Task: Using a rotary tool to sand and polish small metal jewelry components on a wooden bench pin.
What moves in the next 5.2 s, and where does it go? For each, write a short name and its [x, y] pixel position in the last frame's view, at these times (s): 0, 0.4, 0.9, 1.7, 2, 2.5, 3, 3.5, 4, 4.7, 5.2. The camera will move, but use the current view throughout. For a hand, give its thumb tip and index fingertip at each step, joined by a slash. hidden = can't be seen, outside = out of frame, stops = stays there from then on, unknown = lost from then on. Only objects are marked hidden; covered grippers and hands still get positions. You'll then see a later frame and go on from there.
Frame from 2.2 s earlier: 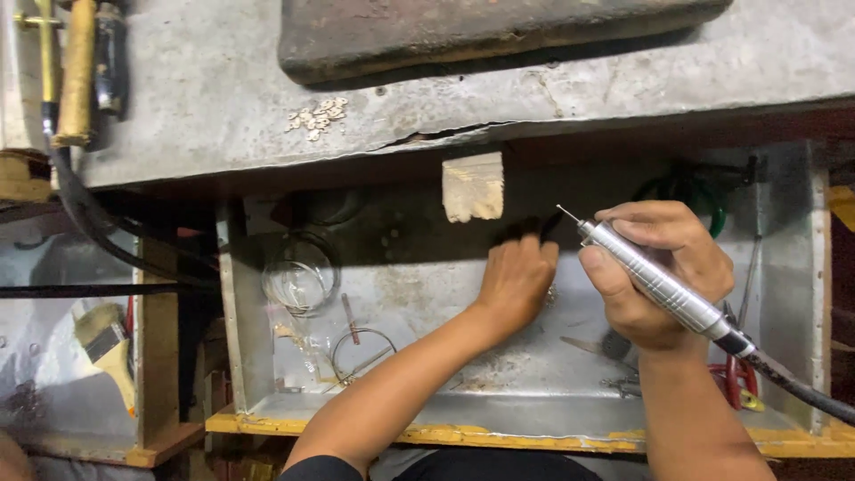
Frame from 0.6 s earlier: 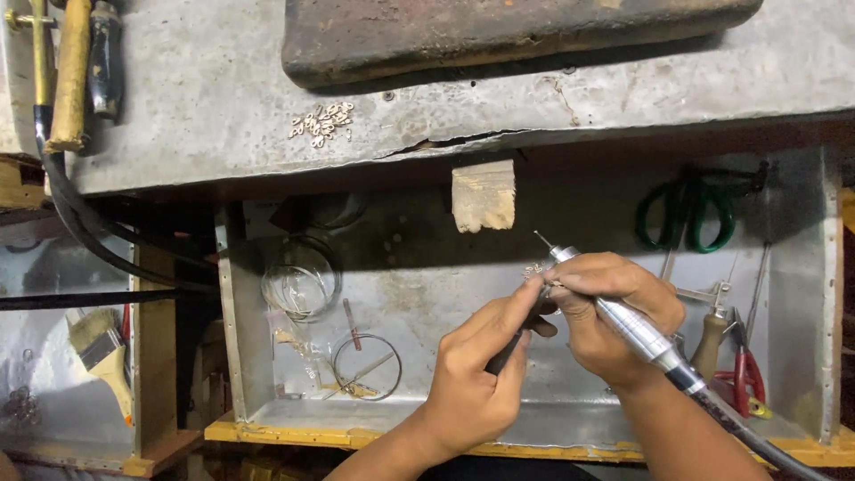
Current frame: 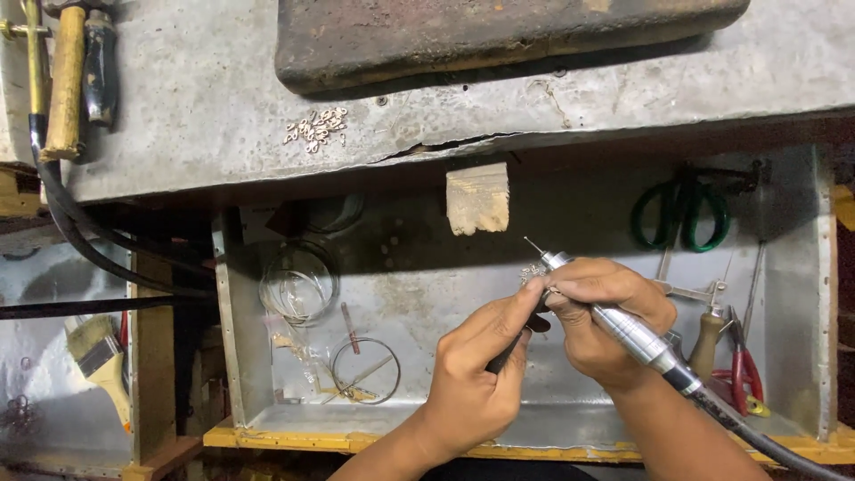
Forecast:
silver rotary tool handpiece: [628, 330] [621, 327] [569, 326] [533, 294] [535, 294] [556, 305] [532, 292] [536, 292] [558, 302] [554, 295] [664, 301]
dark metal tweezers: [509, 345] [499, 350] hidden hidden hidden hidden hidden hidden hidden [292, 209] [409, 257]
small metal clasp: [548, 290] [546, 289] [450, 207] [455, 207] [456, 208] [456, 210] [459, 210] [459, 209] [458, 210] hidden hidden
left hand: [522, 333]/[537, 282] [520, 328]/[532, 283] [425, 247]/[438, 198] [414, 240]/[439, 199] [413, 237]/[440, 201] [418, 241]/[442, 201] [414, 240]/[444, 202] [418, 238]/[444, 202] [420, 239]/[444, 203] [308, 214]/[288, 127] [446, 289]/[435, 295]
right hand: [549, 299]/[563, 291] [542, 298]/[558, 290] [496, 289]/[526, 267] [469, 260]/[504, 241] [479, 266]/[508, 238] [520, 298]/[522, 236] [468, 256]/[501, 239] [473, 260]/[507, 237] [514, 287]/[517, 246] [489, 268]/[498, 225] [594, 263]/[621, 253]

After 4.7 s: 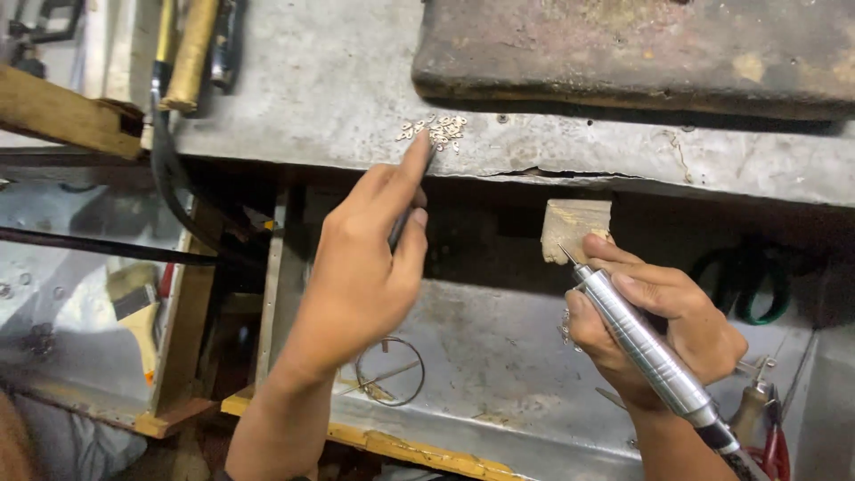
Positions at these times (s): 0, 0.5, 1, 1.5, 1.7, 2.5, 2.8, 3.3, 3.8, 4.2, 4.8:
silver rotary tool handpiece: [645, 345] [759, 376] [741, 372] [649, 402] [640, 414] [688, 403] [683, 398] [678, 394] [685, 391] stops
dark metal tweezers: [406, 208] [481, 273] [509, 314] [488, 305] [499, 317] [567, 390] [563, 390] stops
small metal clasp: hidden hidden hidden hidden [554, 360] [607, 340] [605, 339] [602, 335] [606, 336] stops
left hand: [418, 215]/[426, 129] [513, 312]/[499, 315] [488, 335]/[504, 341] [531, 342]/[534, 345] [552, 360]/[549, 356] [563, 381]/[603, 338] [564, 375]/[603, 337] [574, 382]/[600, 328] [574, 383]/[603, 335] stops
right hand: [569, 302]/[602, 265] [687, 321]/[717, 317] [667, 323]/[708, 312] [566, 349]/[570, 344] [561, 365]/[560, 358] [609, 341]/[620, 342] [611, 339]/[618, 342] [600, 340]/[610, 338] [601, 341]/[610, 335] [602, 347]/[607, 341] [606, 347]/[607, 344]

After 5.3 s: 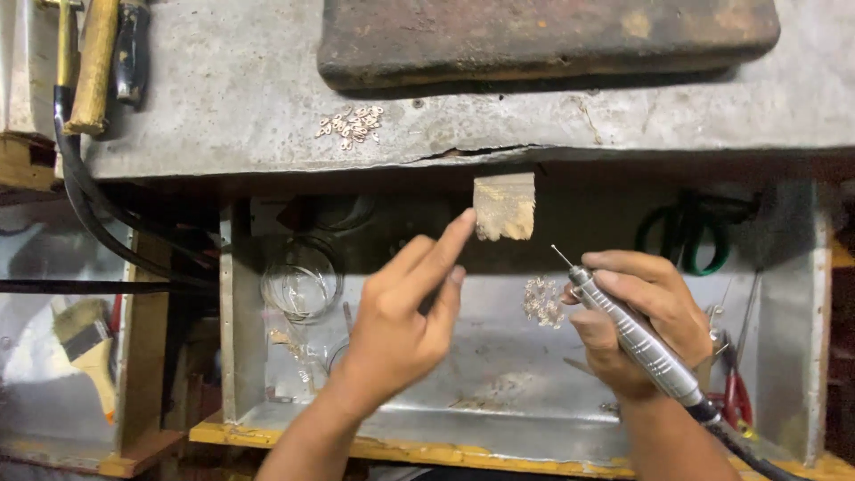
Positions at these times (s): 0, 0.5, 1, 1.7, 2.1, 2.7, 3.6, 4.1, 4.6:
silver rotary tool handpiece: [639, 341] [572, 310] [560, 309] [556, 304] [562, 310] [559, 306] [561, 304] [588, 316] [616, 332]
small metal clasp: [477, 222] [478, 216] [483, 217] [485, 218] [486, 219] [487, 219] [489, 218] [436, 192] hidden
left hand: [457, 269]/[467, 215] [440, 253]/[468, 205] [441, 251]/[472, 207] [445, 249]/[475, 208] [445, 248]/[475, 208] [448, 248]/[476, 209] [443, 247]/[479, 209] [418, 240]/[419, 184] [324, 234]/[302, 173]
right hand: [576, 309]/[603, 280] [501, 282]/[541, 252] [495, 275]/[536, 252] [505, 264]/[531, 247] [511, 287]/[535, 248] [494, 261]/[531, 252] [496, 252]/[532, 255] [513, 278]/[556, 267] [538, 306]/[574, 281]

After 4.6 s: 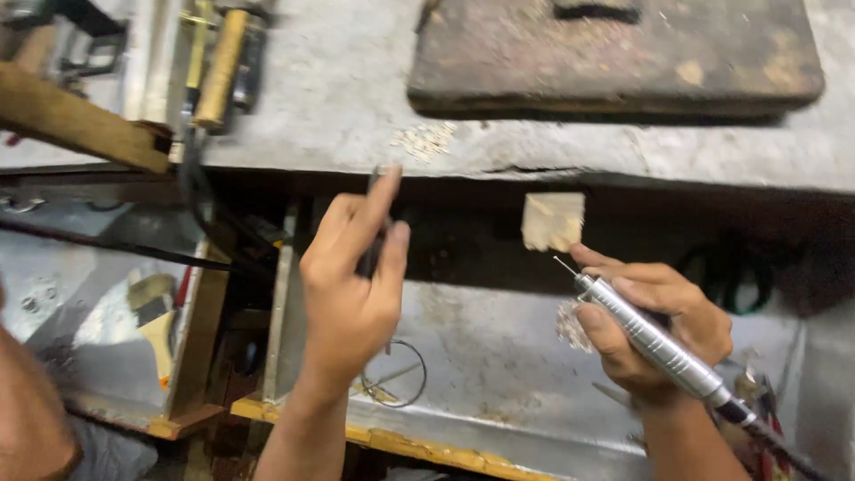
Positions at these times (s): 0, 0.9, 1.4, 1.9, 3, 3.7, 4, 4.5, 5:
silver rotary tool handpiece: [655, 341] [699, 348] [623, 369] [628, 372] [633, 371] [665, 363] [664, 362] [692, 355] [609, 312]
dark metal tweezers: [374, 240] [556, 301] [484, 292] [502, 319] [505, 308] [573, 330] [572, 330] hidden hidden
small metal clasp: hidden hidden hidden [558, 323] [552, 335] [574, 321] [576, 322] [537, 244] [536, 226]
left hand: [401, 226]/[396, 171] [535, 324]/[536, 332] [526, 315]/[530, 319] [525, 333]/[513, 262] [550, 330]/[554, 326] [533, 335]/[571, 318] [539, 334]/[569, 317] [514, 270]/[529, 231] [506, 253]/[530, 216]
right hand: [581, 311]/[617, 290] [626, 306]/[663, 300] [548, 333]/[553, 327] [557, 325]/[567, 325] [553, 336]/[553, 335] [596, 325]/[587, 329] [592, 325]/[585, 331] [640, 336]/[657, 296] [543, 281]/[586, 258]

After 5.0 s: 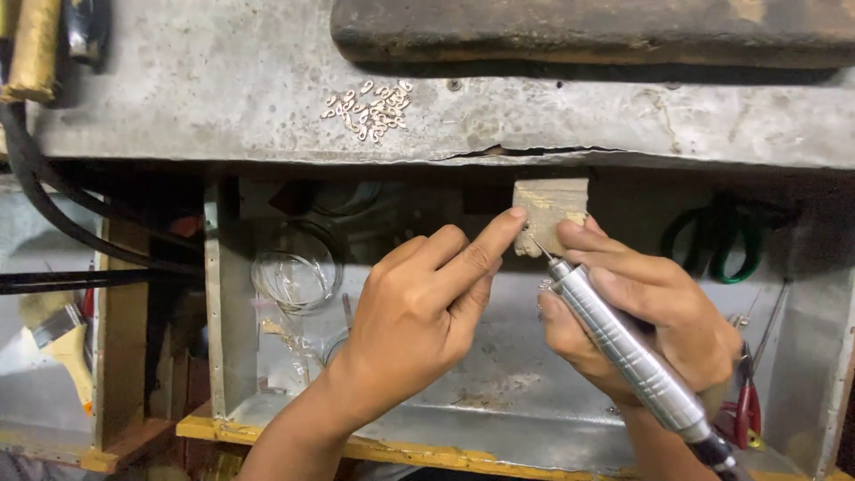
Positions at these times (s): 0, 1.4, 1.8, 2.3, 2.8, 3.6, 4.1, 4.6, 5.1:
silver rotary tool handpiece: [628, 350] [617, 339] [614, 339] [621, 340] [637, 348] [762, 354] [721, 362] [640, 382] [644, 388]
dark metal tweezers: hidden hidden hidden hidden hidden [502, 287] [544, 260] [491, 286] [484, 323]
small metal clasp: [525, 226] [533, 225] [534, 226] [534, 225] [437, 167] hidden hidden hidden hidden
left hand: [487, 260]/[519, 214] [480, 258]/[522, 212] [479, 256]/[522, 214] [480, 255]/[523, 212] [421, 229]/[422, 154] [520, 320]/[517, 312] [523, 292]/[537, 288] [536, 322]/[533, 328] [502, 347]/[479, 259]
right hand: [536, 299]/[597, 279] [536, 268]/[590, 273] [538, 271]/[589, 268] [536, 267]/[592, 269] [548, 272]/[598, 277] [679, 302]/[719, 293] [635, 310]/[682, 298] [560, 323]/[557, 328] [560, 333]/[573, 331]

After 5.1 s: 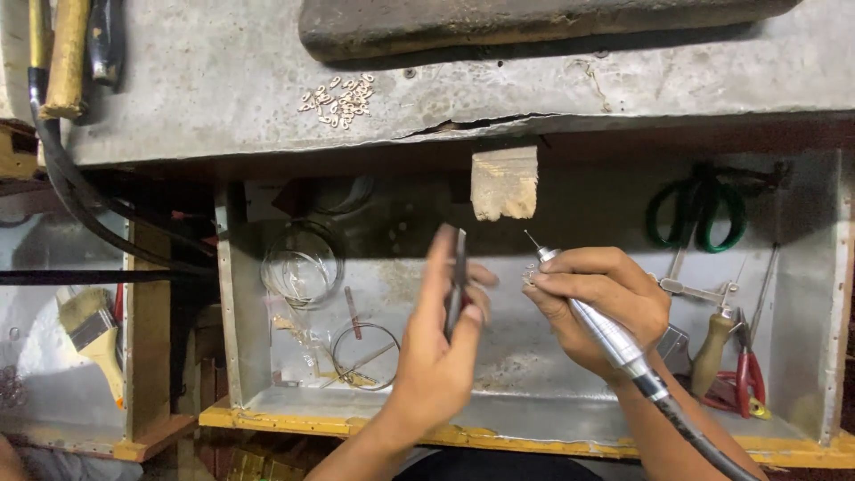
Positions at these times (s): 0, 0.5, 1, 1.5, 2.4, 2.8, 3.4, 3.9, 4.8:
silver rotary tool handpiece: [603, 329] [616, 337] [616, 323] [594, 289] [566, 278] [575, 287] [568, 282] [569, 281] [573, 286]
dark metal tweezers: [457, 283] [500, 350] [474, 345] hidden hidden hidden hidden hidden hidden
small metal clasp: [528, 281] [542, 287] [528, 270] [478, 183] stops
left hand: [475, 305]/[449, 226] [510, 340]/[532, 282] [504, 318]/[513, 265] [445, 221]/[467, 171] [432, 224]/[471, 171] [427, 231]/[474, 171] [433, 224]/[473, 173] [435, 220]/[475, 172] [436, 217]/[473, 173]
right hand: [526, 287]/[537, 284] [545, 292]/[557, 291] [545, 284]/[567, 264] [512, 258]/[557, 227] [507, 242]/[537, 215] [534, 270]/[547, 211] [508, 247]/[541, 213] [497, 234]/[535, 216] [512, 245]/[547, 211]

